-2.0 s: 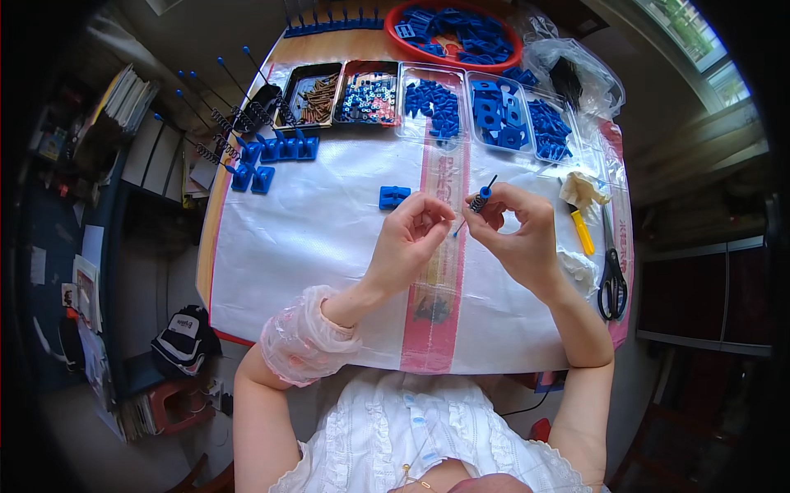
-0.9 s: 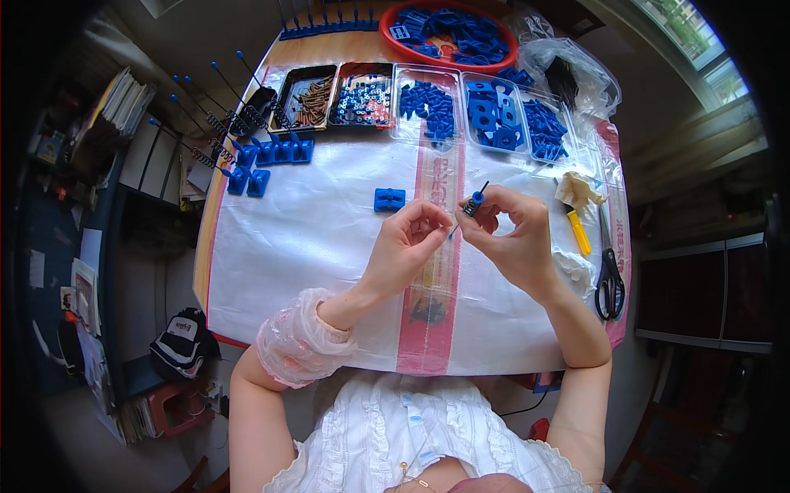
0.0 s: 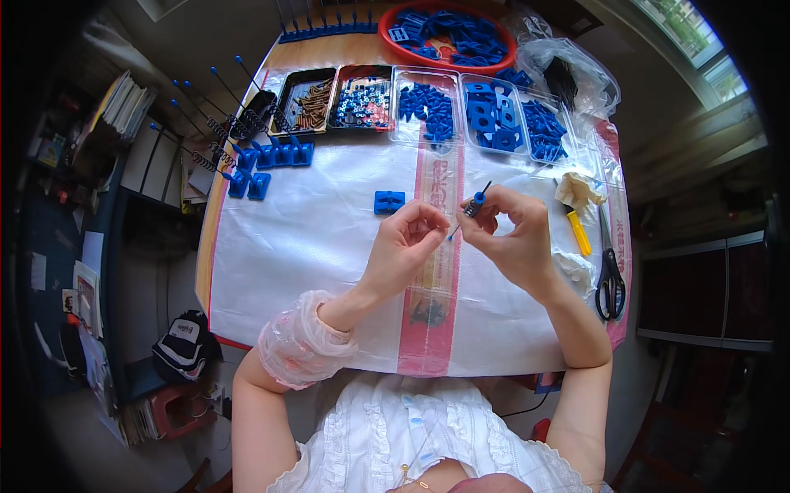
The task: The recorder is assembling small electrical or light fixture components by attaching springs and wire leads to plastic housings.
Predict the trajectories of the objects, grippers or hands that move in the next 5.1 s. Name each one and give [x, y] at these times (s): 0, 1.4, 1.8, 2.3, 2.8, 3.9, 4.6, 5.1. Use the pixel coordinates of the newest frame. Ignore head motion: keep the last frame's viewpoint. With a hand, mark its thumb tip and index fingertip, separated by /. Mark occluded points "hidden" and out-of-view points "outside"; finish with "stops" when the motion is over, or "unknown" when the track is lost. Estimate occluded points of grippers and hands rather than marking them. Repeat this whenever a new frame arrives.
black spring rod with blue tips: [473, 207] [543, 232] [538, 238] [533, 240] [534, 245] stops
left hand: [442, 232]/[444, 225] [464, 257]/[472, 252] [461, 258]/[467, 255] [460, 259]/[465, 257] stops
right hand: [462, 220]/[470, 215] [559, 225]/[556, 222] [552, 232]/[549, 231] [546, 234]/[546, 237] [543, 241]/[550, 240] [540, 241]/[549, 242] [542, 240]/[553, 244] [537, 242]/[546, 247]

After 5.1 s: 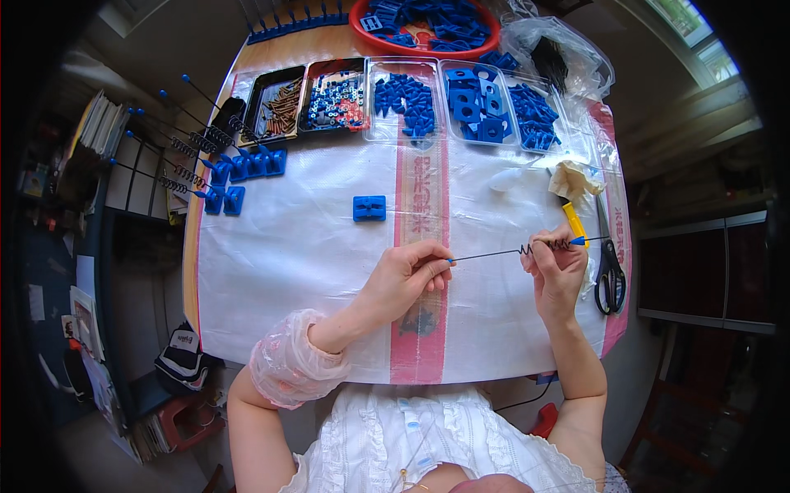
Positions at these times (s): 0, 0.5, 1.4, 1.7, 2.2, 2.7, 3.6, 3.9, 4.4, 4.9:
black spring rod with blue tips: [526, 249] [525, 255] [530, 254] [530, 253] [523, 263] [533, 250] [505, 251] [482, 258] [466, 248] [474, 244]
left hand: [445, 265]/[454, 264] [445, 265]/[454, 265] [449, 264]/[454, 264] [447, 263]/[455, 261] [444, 263]/[452, 261] [451, 265]/[455, 264] [452, 258]/[461, 241] [449, 262]/[450, 236] [342, 243]/[334, 216] [364, 230]/[361, 193]
right hand: [531, 242]/[541, 247] [528, 248]/[541, 250] [532, 257]/[539, 248] [533, 255]/[540, 244] [517, 267]/[527, 255] [541, 247]/[543, 238] [502, 267]/[499, 254] [479, 265]/[476, 244] [464, 255]/[466, 245] [513, 206]/[530, 174]

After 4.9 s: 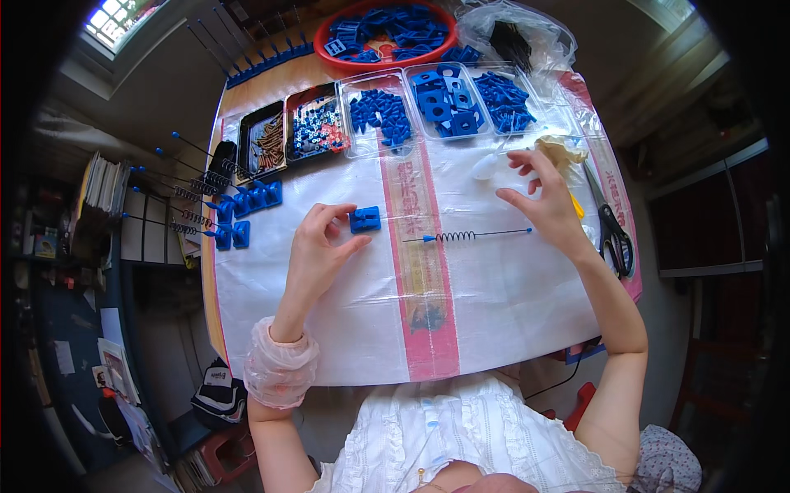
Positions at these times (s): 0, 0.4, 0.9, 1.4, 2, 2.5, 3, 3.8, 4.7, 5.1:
blue plastic base housing: [364, 219] [365, 220] [370, 221] [377, 226] [375, 238] [381, 227] stops
small white glue bottle: [488, 168] [488, 166] [508, 183] [499, 200] [504, 199] [514, 197] [516, 202] [508, 210] [490, 228] [487, 230]
left hand: [364, 242]/[355, 208] [367, 236]/[356, 204] [371, 225]/[372, 210] [378, 224]/[380, 216] [380, 222]/[379, 229] [381, 227]/[386, 215] [382, 229]/[383, 216] [378, 228]/[380, 218] [380, 244]/[372, 218] [379, 243]/[371, 217]
right hand: [499, 191]/[510, 157] [482, 180]/[496, 163] [496, 190]/[503, 178] [492, 215]/[492, 200] [496, 214]/[496, 198] [508, 210]/[515, 190] [527, 199]/[516, 190] [515, 206]/[508, 198] [491, 231]/[495, 226] [485, 231]/[489, 226]

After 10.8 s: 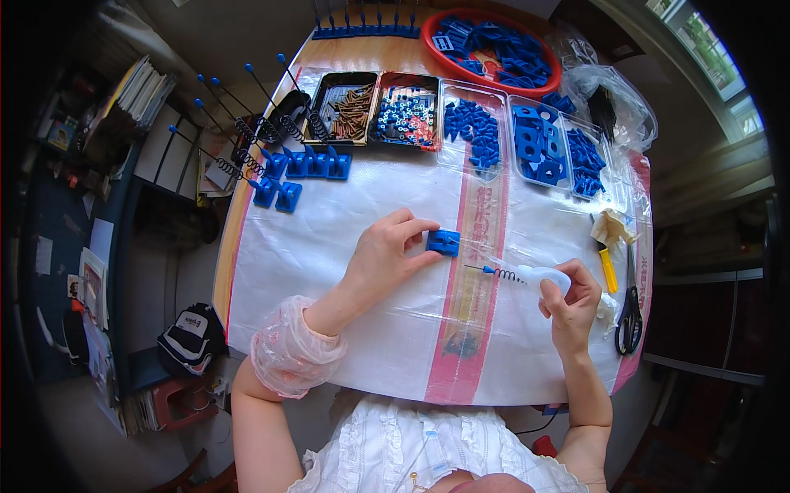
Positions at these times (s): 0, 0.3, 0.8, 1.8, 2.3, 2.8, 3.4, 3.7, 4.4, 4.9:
small white glue bottle: [548, 281] [548, 280] [548, 280] [549, 280] [581, 243] [590, 219] [557, 223] stops
right hand: [540, 282]/[548, 279] [540, 282]/[549, 278] [540, 282]/[548, 278] [542, 282]/[550, 278] [581, 253]/[577, 236] [573, 229]/[579, 215] [547, 233]/[558, 229] [546, 232]/[558, 228] [537, 274]/[548, 262] [498, 288]/[504, 281]

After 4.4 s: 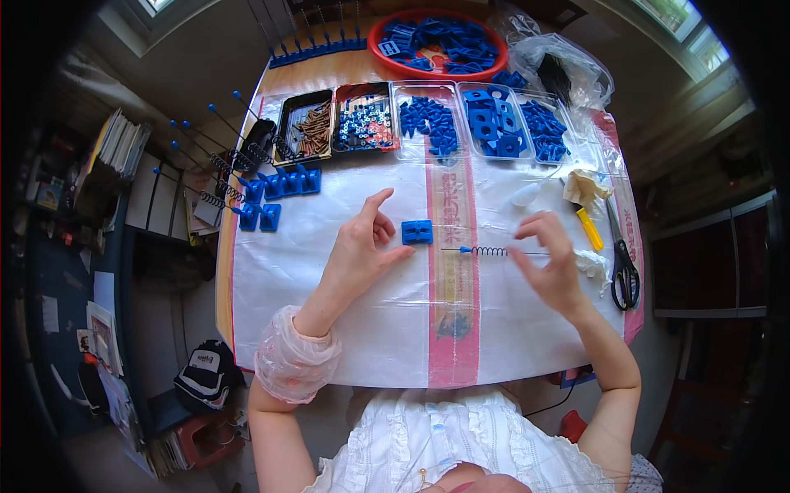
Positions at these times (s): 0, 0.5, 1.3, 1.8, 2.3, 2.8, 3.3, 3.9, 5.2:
black spring rod with blue tips: [499, 251] [502, 261] [506, 235] [491, 221] [487, 217] [506, 171] [484, 180] [482, 184] [480, 185]
left hand: [408, 251]/[392, 194] [425, 259]/[424, 242] [453, 281]/[468, 278] [447, 277]/[465, 274] [446, 265]/[463, 267] [407, 242]/[404, 227] [420, 245]/[414, 216] stops
right hand: [515, 245]/[522, 230] [479, 265]/[482, 257] [499, 293]/[502, 281] [463, 266]/[457, 250] [456, 259]/[455, 244] [457, 211]/[462, 195] [438, 215]/[441, 201] [435, 218]/[437, 202] [433, 218]/[434, 202]

